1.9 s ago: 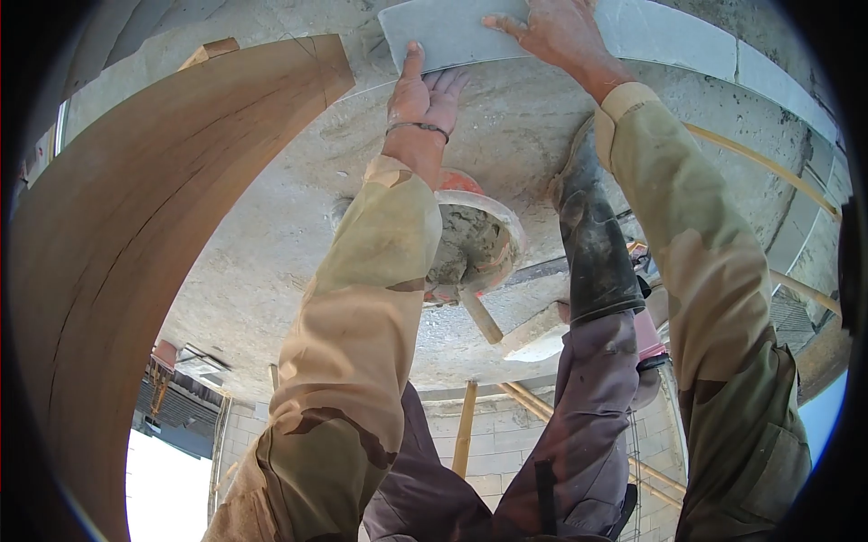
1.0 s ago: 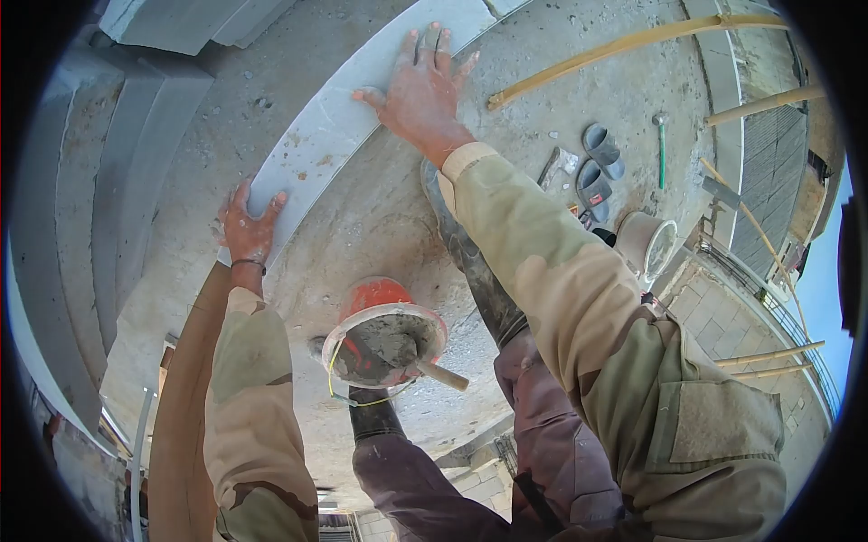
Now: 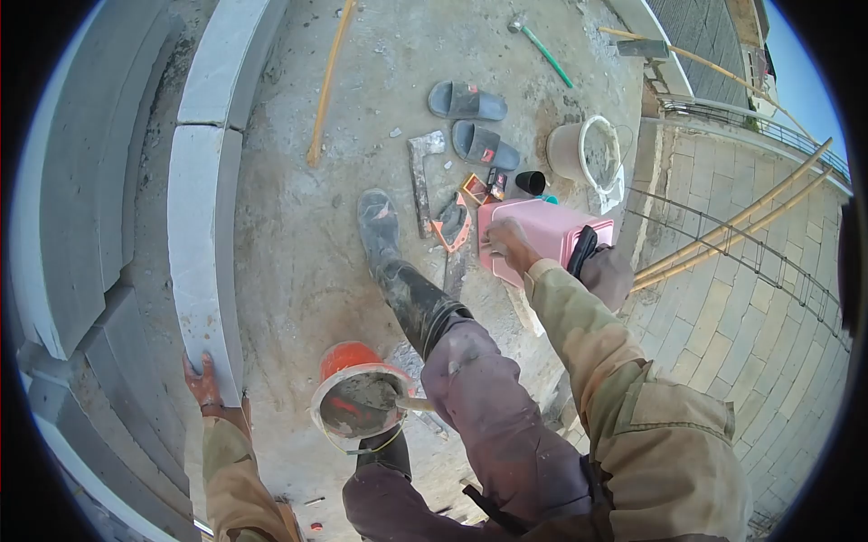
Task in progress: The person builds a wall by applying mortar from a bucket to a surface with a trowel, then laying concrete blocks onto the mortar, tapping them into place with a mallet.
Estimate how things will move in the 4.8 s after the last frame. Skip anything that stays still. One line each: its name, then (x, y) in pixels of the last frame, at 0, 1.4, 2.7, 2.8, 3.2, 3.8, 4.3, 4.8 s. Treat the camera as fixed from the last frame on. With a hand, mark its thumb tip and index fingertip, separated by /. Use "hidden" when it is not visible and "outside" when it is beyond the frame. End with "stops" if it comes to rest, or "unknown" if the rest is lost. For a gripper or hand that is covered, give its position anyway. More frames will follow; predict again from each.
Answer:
green-handled mallet: (540, 49) (429, 98) (207, 299) (249, 354) (283, 449) (270, 433) (271, 431) (261, 440)
light gray concrete block: (203, 257) (202, 238) (213, 276) (207, 298) stops
left hand: (204, 351)/(193, 344) (184, 284)/(171, 285) (185, 287)/(176, 287) (180, 310)/(163, 309) (280, 470)/(268, 466) (278, 446)/(279, 429) (280, 446)/(282, 428) (272, 458)/(279, 436)
right hand: (486, 225)/(485, 225) (463, 115)/(457, 102) (251, 291)/(254, 282) (288, 349)/(289, 343) (292, 439)/(296, 439) (275, 429)/(277, 428) (276, 428)/(278, 428) (264, 434)/(267, 434)

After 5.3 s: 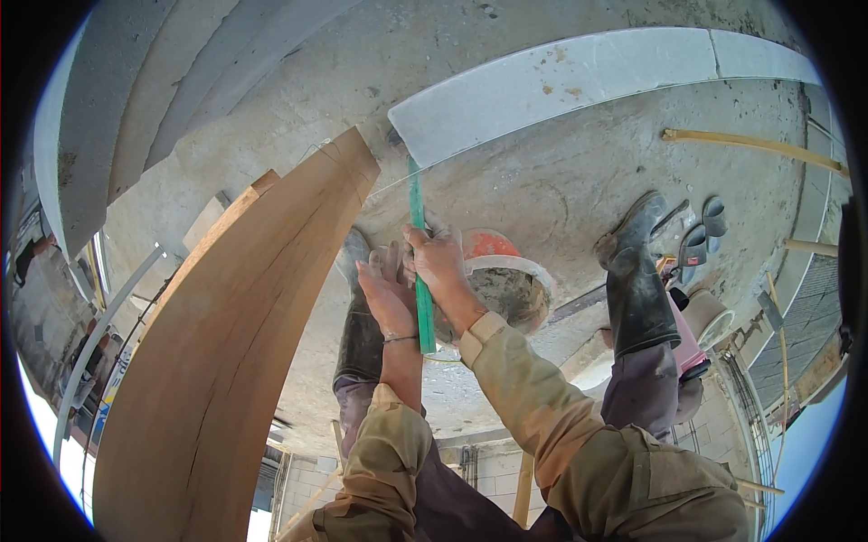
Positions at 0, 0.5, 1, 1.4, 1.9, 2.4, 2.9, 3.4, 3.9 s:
green-handled mallet: (419, 228) (405, 223) (428, 222) (423, 222) (419, 226) (433, 227) (437, 226) (477, 275) (480, 218)
left hand: (356, 260)/(376, 249) (347, 265)/(369, 254) (346, 266)/(369, 257) (349, 260)/(371, 257) (352, 257)/(376, 252) (355, 259)/(378, 255) (357, 259)/(380, 256) (411, 230)/(391, 206) (476, 115)/(453, 82)
right hand: (404, 229)/(403, 231) (395, 223)/(396, 227) (412, 227)/(411, 230) (415, 221)/(421, 213) (424, 225)/(428, 218) (427, 230)/(435, 219) (431, 224)/(434, 218) (471, 254)/(467, 262) (493, 197)/(485, 201)

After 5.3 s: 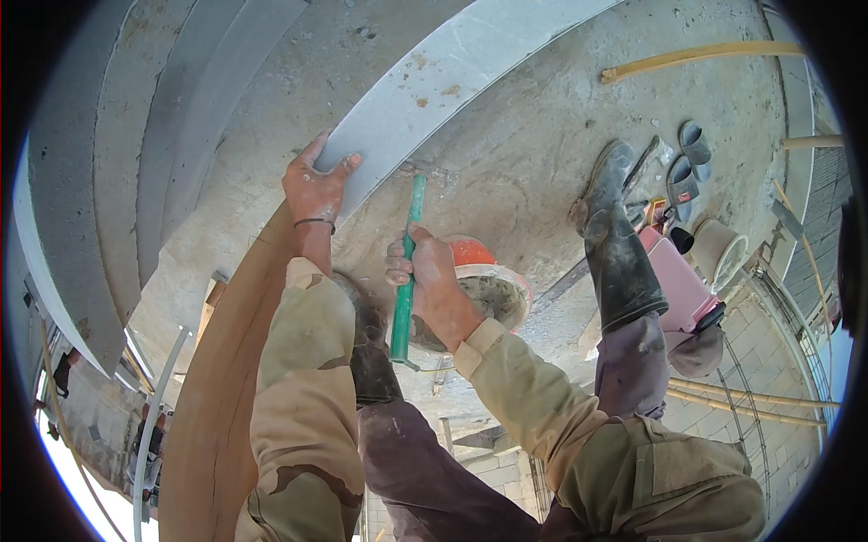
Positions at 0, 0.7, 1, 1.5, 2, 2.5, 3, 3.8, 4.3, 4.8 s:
green-handled mallet: (411, 247) (504, 148) (502, 151) (584, 171) (558, 86) (503, 133) (582, 106) (582, 90) (571, 152) (679, 43)
light gray concrete block: (434, 81) (452, 65) (454, 63) (452, 66) (451, 69) (451, 65) (451, 71) (445, 75) (387, 91) (436, 45)
left hand: (357, 158)/(331, 132) (358, 157)/(331, 134) (358, 158)/(330, 135) (357, 161)/(328, 133) (358, 161)/(328, 133) (356, 160)/(330, 132) (357, 160)/(331, 132) (332, 184)/(313, 197) (327, 141)/(323, 160) (336, 136)/(337, 152)
right hand: (416, 224)/(406, 236) (516, 131)/(503, 134) (514, 126)/(501, 129) (573, 193)/(572, 200) (581, 139)/(588, 115) (542, 187)/(544, 153) (583, 153)/(594, 161) (574, 107)/(566, 124) (563, 123)/(551, 115) (679, 85)/(672, 96)

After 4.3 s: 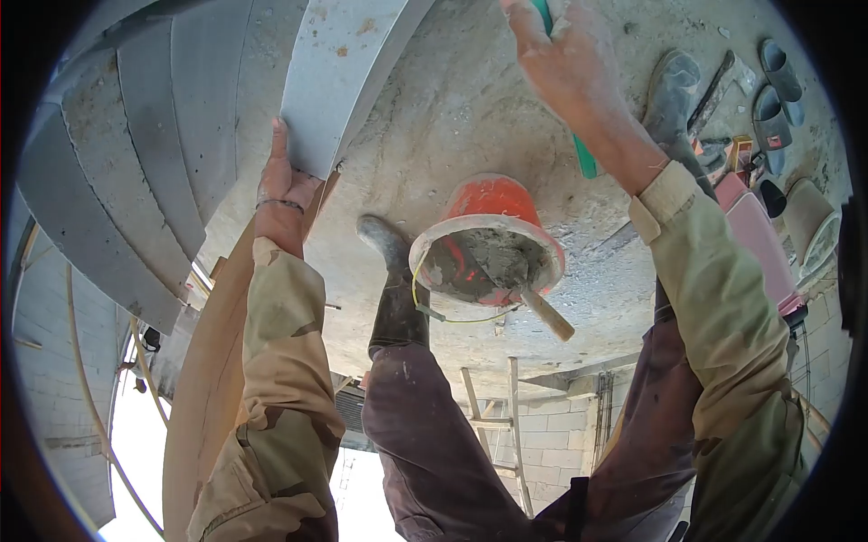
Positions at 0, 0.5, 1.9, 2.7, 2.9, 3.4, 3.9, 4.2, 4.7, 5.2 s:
green-handled mallet: (559, 61) hidden (586, 148) (650, 121) (634, 111) (654, 84) (668, 60) (661, 61) (647, 82) (618, 109)
light gray concrete block: (353, 38) outside outside stops
left hand: (276, 118)/(301, 126) (282, 110)/(308, 116) outside outside outside unknown

